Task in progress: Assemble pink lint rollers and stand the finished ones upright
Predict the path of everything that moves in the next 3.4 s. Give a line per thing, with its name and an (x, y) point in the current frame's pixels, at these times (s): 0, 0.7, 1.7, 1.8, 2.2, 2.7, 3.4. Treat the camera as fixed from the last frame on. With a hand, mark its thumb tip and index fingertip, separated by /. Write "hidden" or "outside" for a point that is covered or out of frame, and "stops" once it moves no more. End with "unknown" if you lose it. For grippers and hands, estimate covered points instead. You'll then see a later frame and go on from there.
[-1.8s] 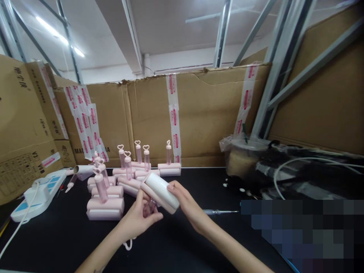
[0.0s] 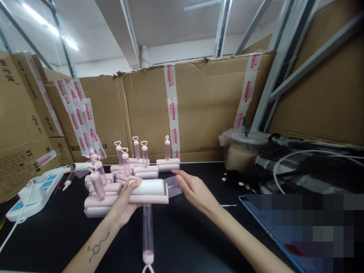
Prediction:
pink lint roller with white roll and heart-tipped handle: (148, 198) (151, 203) (153, 201) (155, 202) (174, 166) (168, 187) (173, 181)
translucent purple roller cover: (173, 187) hidden hidden hidden (166, 191) (168, 205) (173, 189)
left hand: (140, 181)/(140, 180) (143, 183)/(149, 182) (143, 184)/(144, 178) (140, 181)/(145, 178) (163, 201)/(150, 181) (157, 213)/(155, 190) (158, 210)/(157, 182)
right hand: (175, 180)/(170, 175) (162, 211)/(150, 192) (166, 206)/(154, 182) (167, 204)/(151, 191) (175, 175)/(171, 166) (172, 191)/(167, 184) (180, 192)/(173, 176)

